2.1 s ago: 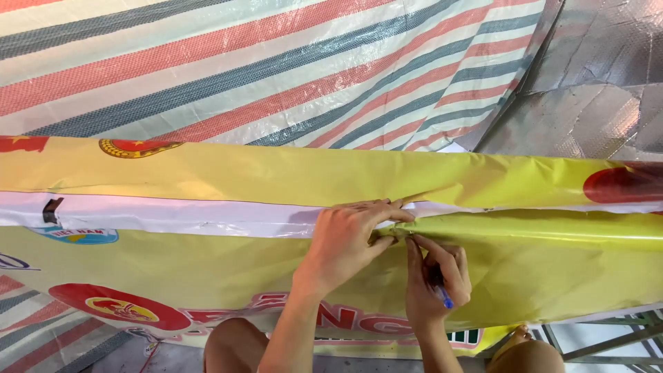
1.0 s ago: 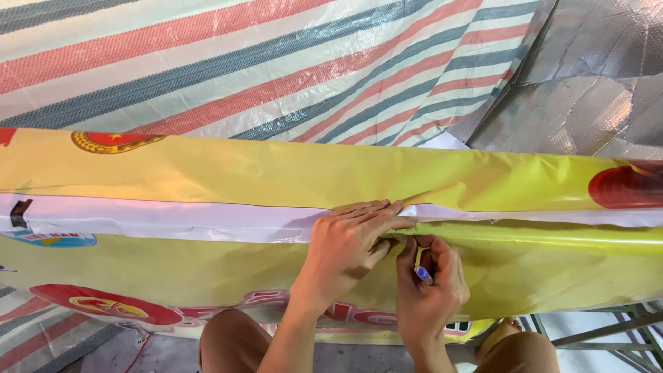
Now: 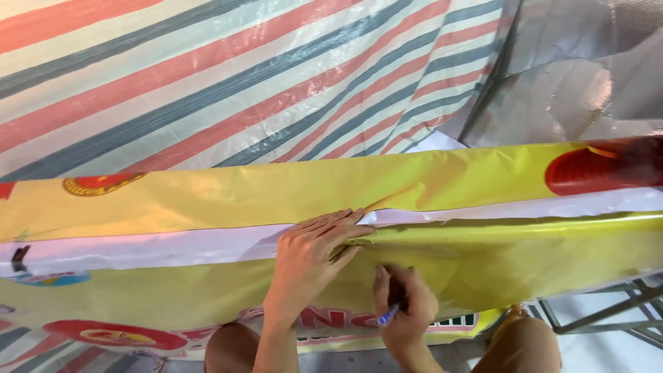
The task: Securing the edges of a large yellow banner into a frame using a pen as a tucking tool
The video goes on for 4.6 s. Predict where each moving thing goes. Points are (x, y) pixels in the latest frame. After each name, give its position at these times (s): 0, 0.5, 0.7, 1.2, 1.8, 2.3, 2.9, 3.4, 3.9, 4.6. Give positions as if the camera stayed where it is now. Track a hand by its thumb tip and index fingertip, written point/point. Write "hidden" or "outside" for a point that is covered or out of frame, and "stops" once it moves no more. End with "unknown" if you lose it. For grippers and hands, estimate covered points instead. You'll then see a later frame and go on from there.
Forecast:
blue pen: (391, 313) (369, 296) (361, 280) (377, 273) (423, 247) (425, 241) (477, 258) (466, 188) (461, 265) (455, 256)
large yellow printed banner: (321, 252) (314, 247) (312, 246) (329, 256) (335, 259) (365, 267) (363, 275) (370, 272) (366, 281) (364, 280)
left hand: (357, 248)/(366, 231) (353, 247)/(366, 229) (354, 248)/(362, 225) (361, 256)/(375, 230) (358, 237)/(359, 234) (369, 241)/(376, 236) (405, 207)/(413, 187) (411, 210)/(409, 182) (422, 220)/(417, 188) (417, 223)/(417, 194)
right hand: (381, 271)/(385, 269) (382, 251)/(386, 244) (377, 256)/(386, 239) (373, 266)/(392, 247) (430, 245)/(428, 217) (440, 248)/(437, 195) (466, 235)/(461, 201) (468, 193)/(476, 167) (437, 222)/(442, 218) (437, 223)/(440, 223)

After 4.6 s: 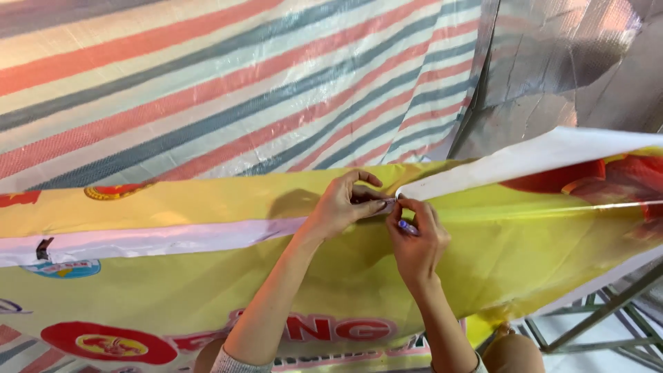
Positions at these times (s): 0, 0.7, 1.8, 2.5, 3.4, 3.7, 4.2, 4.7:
blue pen: (408, 227) (423, 217) (406, 197) (419, 194) (417, 195) (423, 193) (408, 178) (405, 180)
large yellow printed banner: (342, 253) (346, 255) (368, 255) (375, 254) (364, 252) (368, 250) (364, 247) (362, 237)
left hand: (380, 207)/(380, 186) (383, 207)/(379, 191) (378, 204)/(384, 200) (388, 211)/(390, 209) (387, 201)/(388, 214) (377, 211)/(382, 208) (380, 214)/(383, 210) (387, 203)/(369, 182)

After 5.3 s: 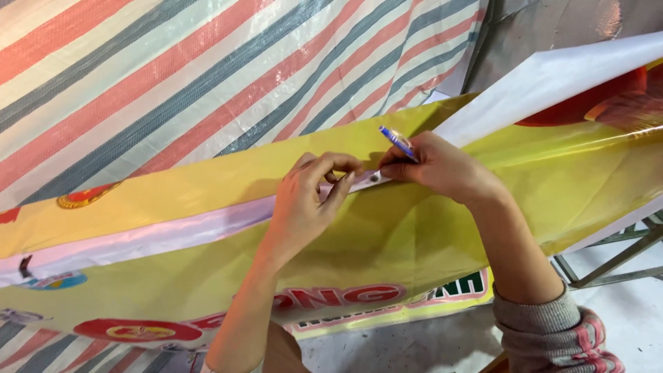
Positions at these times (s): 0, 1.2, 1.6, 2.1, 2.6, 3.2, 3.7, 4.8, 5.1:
blue pen: (399, 144) (394, 243) (395, 197) (389, 192) (387, 188) (368, 247) (358, 233) (363, 232) (378, 202)
large yellow printed banner: (347, 220) (328, 199) (322, 200) (329, 199) (331, 197) (321, 199) (308, 199) stops
left hand: (354, 175)/(361, 167) (349, 202)/(351, 198) (344, 200)/(345, 188) (351, 196)/(346, 181) (343, 189)/(346, 185) (336, 186)/(323, 165) (336, 189)/(315, 163) (332, 193)/(314, 169) (333, 194)/(313, 170)
right hand: (381, 174)/(379, 173) (374, 204)/(369, 194) (380, 198)/(364, 187) (363, 195)/(363, 190) (358, 186)/(357, 187) (364, 191)/(356, 185) (359, 180)/(351, 173) (356, 191)/(354, 181) (368, 182)/(362, 169)

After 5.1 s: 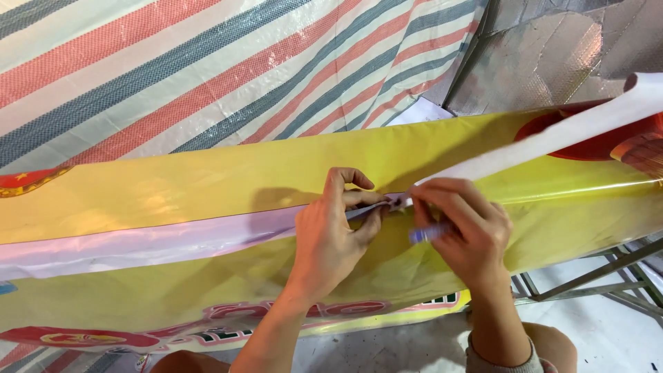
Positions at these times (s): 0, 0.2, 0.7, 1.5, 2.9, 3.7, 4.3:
blue pen: (430, 232) (415, 260) (387, 251) (428, 268) (438, 233) (435, 237) (444, 234)
large yellow printed banner: (347, 224) (348, 226) (354, 222) (355, 242) (341, 227) (345, 226) (348, 228)
left hand: (378, 216)/(360, 186) (382, 211)/(357, 184) (383, 215)/(362, 184) (387, 220)/(367, 194) (394, 218)/(367, 189) (401, 220)/(378, 198) (400, 220)/(375, 195)
right hand: (417, 205)/(416, 191) (408, 212)/(409, 205) (405, 210)/(408, 200) (415, 206)/(407, 208) (413, 213)/(415, 200) (412, 216)/(418, 202) (415, 218)/(420, 206)

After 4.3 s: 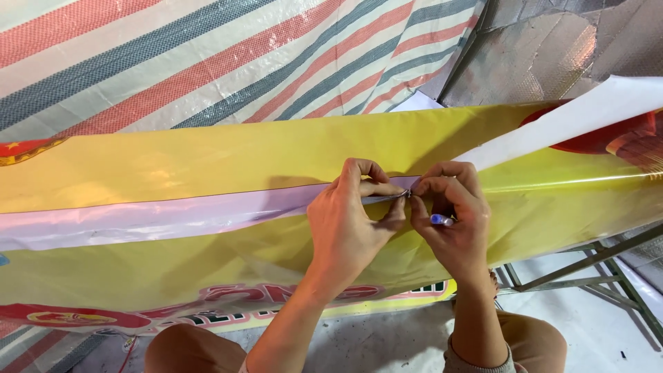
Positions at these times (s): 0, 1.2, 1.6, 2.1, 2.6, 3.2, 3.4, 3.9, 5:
blue pen: (441, 220) (443, 231) (443, 230) (442, 221) (438, 215) (437, 197) (435, 196) (433, 196) (441, 226)
large yellow printed banner: (347, 212) (350, 208) (349, 207) (341, 207) (344, 207) (357, 207) (356, 207) (361, 206) (368, 208)
left hand: (399, 204)/(377, 179) (396, 200)/(384, 187) (397, 203)/(385, 186) (393, 202)/(385, 191) (391, 206)/(385, 196) (398, 204)/(387, 189) (396, 202)/(384, 189) (397, 201)/(383, 194) (402, 205)/(390, 190)

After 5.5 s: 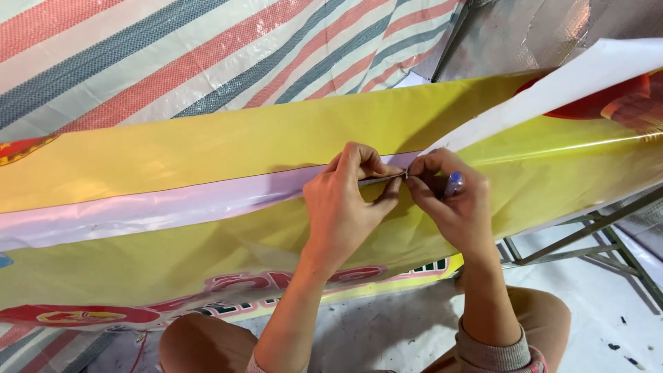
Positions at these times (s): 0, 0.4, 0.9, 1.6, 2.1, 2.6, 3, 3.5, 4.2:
blue pen: (454, 183) (462, 178) (456, 176) (470, 241) (459, 278) (451, 271) (422, 293) (365, 242) (440, 205)
large yellow printed banner: (347, 195) (352, 196) (358, 195) (412, 196) (393, 183) (383, 176) (393, 212) (380, 222) (376, 232)
left hand: (395, 185)/(375, 172) (396, 187)/(379, 173) (397, 186)/(384, 173) (370, 163)/(381, 154) unknown
right hand: (406, 180)/(412, 179) (406, 185)/(412, 181) (411, 187)/(416, 180) (447, 251)/(441, 235) (451, 302)/(446, 289) (432, 294)/(442, 275) (412, 280)/(427, 254) (393, 228)/(389, 182) (414, 181)/(411, 173)

